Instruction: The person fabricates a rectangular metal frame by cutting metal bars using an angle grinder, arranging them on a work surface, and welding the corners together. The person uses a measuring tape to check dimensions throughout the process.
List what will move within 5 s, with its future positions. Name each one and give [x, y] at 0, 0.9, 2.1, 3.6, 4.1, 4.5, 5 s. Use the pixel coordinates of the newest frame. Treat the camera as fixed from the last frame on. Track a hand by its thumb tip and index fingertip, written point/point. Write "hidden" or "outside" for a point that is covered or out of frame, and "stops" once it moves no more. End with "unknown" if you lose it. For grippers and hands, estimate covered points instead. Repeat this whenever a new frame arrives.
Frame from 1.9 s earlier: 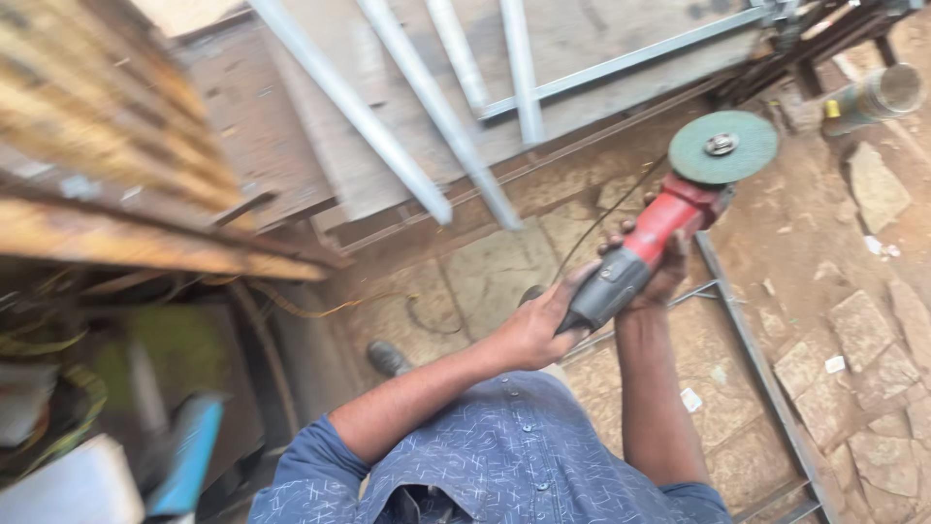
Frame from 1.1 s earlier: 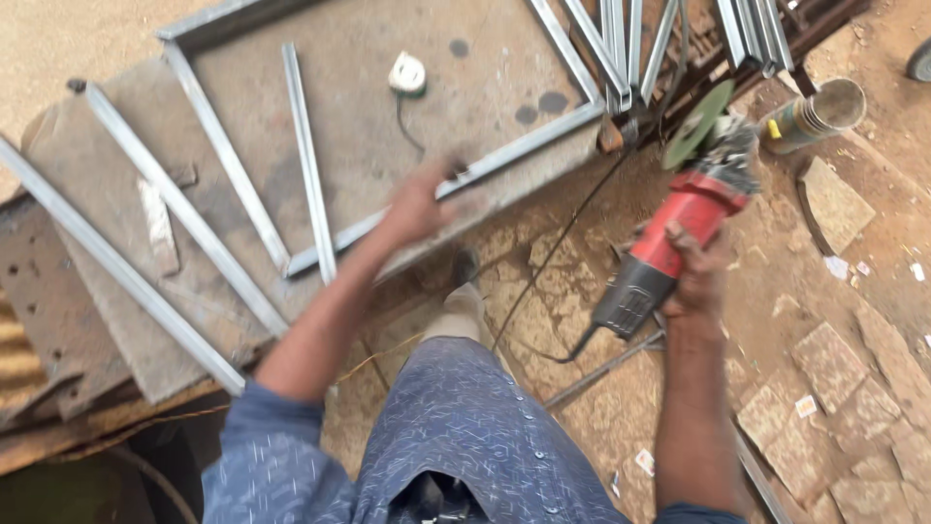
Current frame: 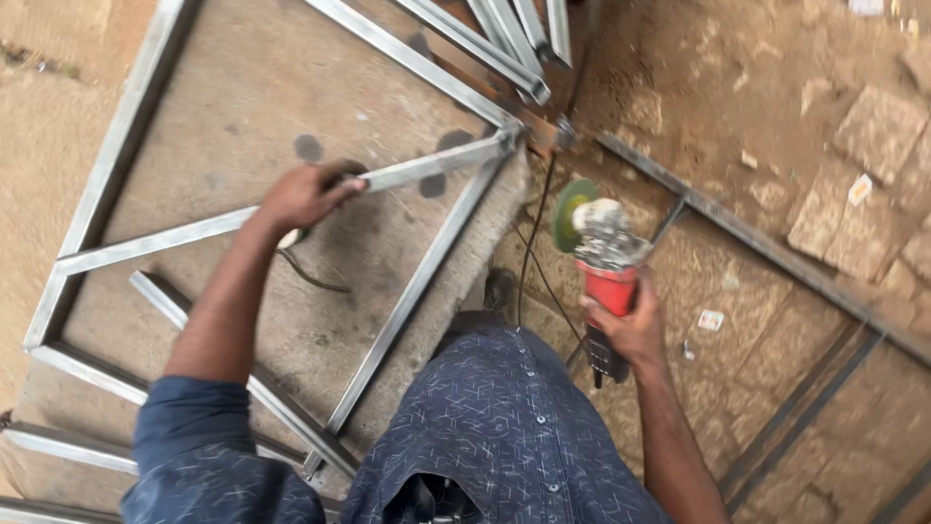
red angle grinder: [608, 279] [609, 282] [617, 275] [552, 269] [556, 261] [563, 252] [581, 260]
long square steel tube: [291, 207] [350, 217] [356, 216] [303, 175] [295, 166] [293, 166] [302, 170]
left hand: [359, 181]/[359, 166] [443, 223]/[410, 209] [448, 224]/[412, 214] [403, 195]/[374, 175] [407, 193]/[377, 170] [400, 194]/[372, 173] [407, 195]/[373, 176]
right hand: [583, 300]/[614, 270] [591, 299]/[619, 261] [599, 293]/[633, 248] [547, 300]/[580, 243] [549, 293]/[585, 234] [561, 283]/[596, 226] [581, 270]/[576, 247]

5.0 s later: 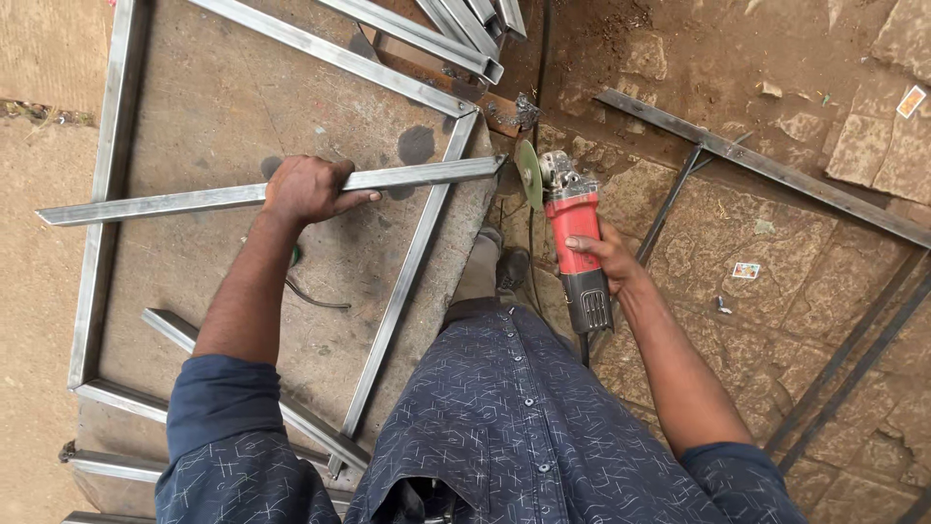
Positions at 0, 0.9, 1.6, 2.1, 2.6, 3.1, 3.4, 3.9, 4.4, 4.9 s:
red angle grinder: [573, 233] [592, 256] [663, 303] [643, 262] [604, 261] [588, 245] [591, 244] [594, 245] [579, 256] [560, 236]
long square steel tube: [274, 192] [269, 194] [315, 118] stops
short square steel tube: [335, 54] [335, 54] [328, 156] [323, 222] [393, 196] [418, 201] [419, 203] [420, 205] [413, 210] [408, 211]
left hand: [376, 199]/[341, 185] [357, 178]/[327, 174] unknown
right hand: [572, 244]/[567, 218] [574, 264]/[600, 229] [649, 300]/[666, 281] [621, 272]/[650, 243] [586, 276]/[615, 237] [573, 268]/[603, 224] [576, 271]/[612, 220] [582, 269]/[618, 221] [573, 283]/[612, 228] [552, 268]/[591, 207]

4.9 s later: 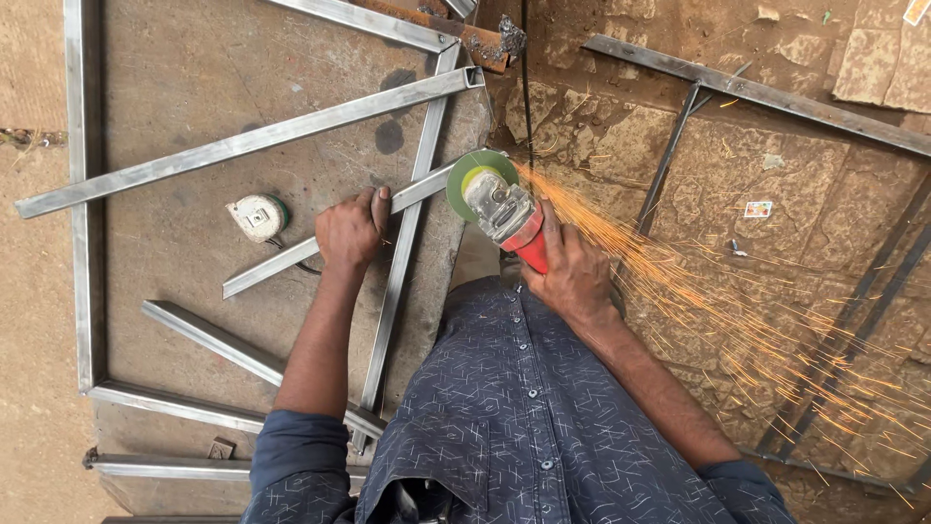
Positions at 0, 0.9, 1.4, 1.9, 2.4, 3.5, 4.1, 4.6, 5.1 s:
red angle grinder: [521, 233] [576, 230] [563, 215] [557, 204] [609, 195] [343, 478] [335, 473] [298, 458] [300, 437]
short square steel tube: [359, 223] [358, 216] [356, 201] [345, 195] [343, 221] [294, 200] [294, 200] [294, 200] [318, 195]
left hand: [386, 191]/[377, 198] [377, 182]/[369, 199] [375, 173]/[364, 199] [379, 199]/[358, 192] [419, 244]/[382, 214] outside/[360, 517] [361, 467]/[351, 483] [331, 448]/[313, 468] [198, 348]/[142, 358]
right hand: [518, 266]/[549, 200] [560, 247]/[579, 205] [554, 237]/[553, 208] [547, 232]/[565, 183] [592, 206]/[594, 177] [342, 488]/[352, 467] [316, 320]/[297, 272] [366, 153]/[332, 85] [332, 197]/[311, 176]

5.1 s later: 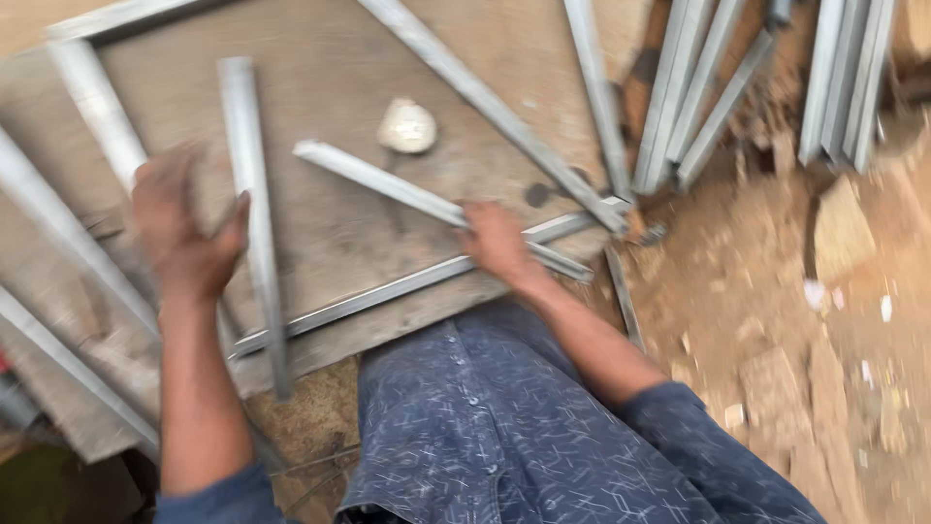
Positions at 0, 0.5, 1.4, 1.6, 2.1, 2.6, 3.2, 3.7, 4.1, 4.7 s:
long square steel tube: [480, 99] [477, 45] outside outside outside outside outside outside outside outside
short square steel tube: [444, 211] [642, 235] [880, 51] outside [700, 58] [631, 47] [618, 44] [615, 45] [614, 47] [650, 33]
left hand: [249, 201]/[202, 153] [493, 87]/[496, 59] outside outside outside outside outside outside outside [267, 5]/outside
right hand: [461, 232]/[467, 205] [661, 265]/[665, 236] [859, 132]/[885, 101] [893, 55]/[930, 12] [658, 139]/[693, 114] [629, 128]/[646, 113] [619, 122]/[640, 107] [618, 125]/[640, 109] [615, 127]/[636, 110] [637, 132]/[680, 72]

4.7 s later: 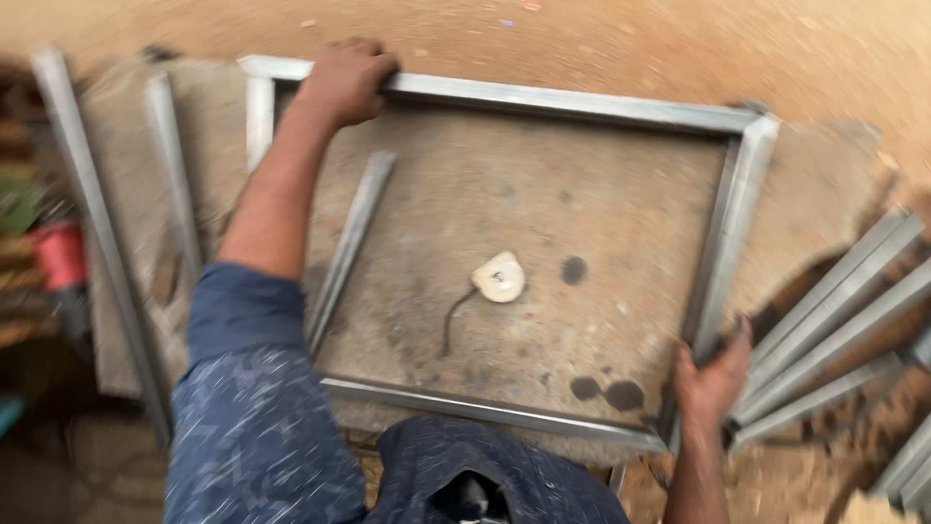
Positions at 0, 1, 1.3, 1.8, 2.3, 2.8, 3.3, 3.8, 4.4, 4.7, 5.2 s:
long square steel tube: [509, 96] [435, 105] [448, 112] stops
short square steel tube: [727, 262] [674, 275] [662, 290] [647, 293] [655, 294] stops
blue and black welding electrode holder: [913, 282] [913, 282] [913, 282] [903, 273] outside outside [819, 295] [775, 277] [775, 270] [780, 265] [783, 263]
left hand: [377, 95]/[391, 70] [446, 148]/[476, 94] [658, 265]/[698, 259] [670, 250]/[675, 242] [678, 254]/[669, 242] [676, 256]/[666, 240] [683, 255]/[670, 243] [679, 255]/[670, 243] [676, 257]/[668, 243] [676, 257]/[668, 242] [684, 258]/[666, 240]
right hand: [676, 344]/[741, 314] [718, 325]/[785, 307] [901, 326]/outside [873, 298]/[929, 286] outside outside [801, 314]/[861, 257] [759, 296]/[806, 238] [755, 288]/[804, 237] [762, 285]/[809, 232] [759, 283]/[808, 226]

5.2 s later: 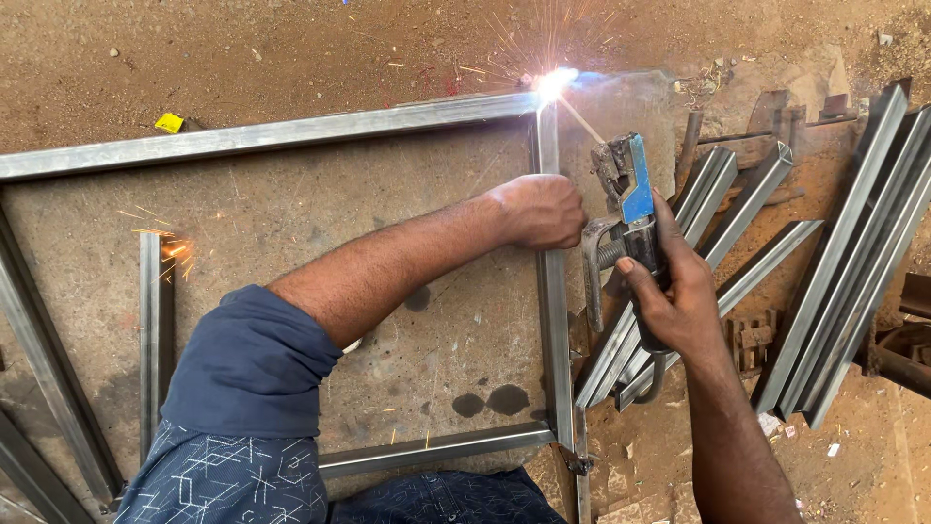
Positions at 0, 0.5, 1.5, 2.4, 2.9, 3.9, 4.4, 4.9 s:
long square steel tube: [265, 137] [265, 137] [265, 137] hidden hidden [260, 157] [214, 152] [232, 153]
short square steel tube: [554, 274] [560, 276] [553, 271] [561, 344] [568, 342] [507, 321] [494, 291] [509, 295]
blue and black welding electrode holder: [637, 240] [774, 227] [845, 161] hidden hidden [478, 425] stops
left hand: [559, 238]/[538, 223] [559, 229]/[544, 223] [560, 397]/[561, 392] [570, 375]/[576, 376] [280, 245]/[259, 237] [50, 187]/[54, 187] [25, 200]/[14, 178] [52, 190]/[40, 172]
right hand: [621, 263]/[656, 192] [748, 260]/[755, 205] [781, 193]/[877, 144] [585, 403]/[606, 355] [552, 365]/[590, 338] [551, 341]/[578, 355] [529, 331]/[559, 328] [522, 335]/[549, 339]

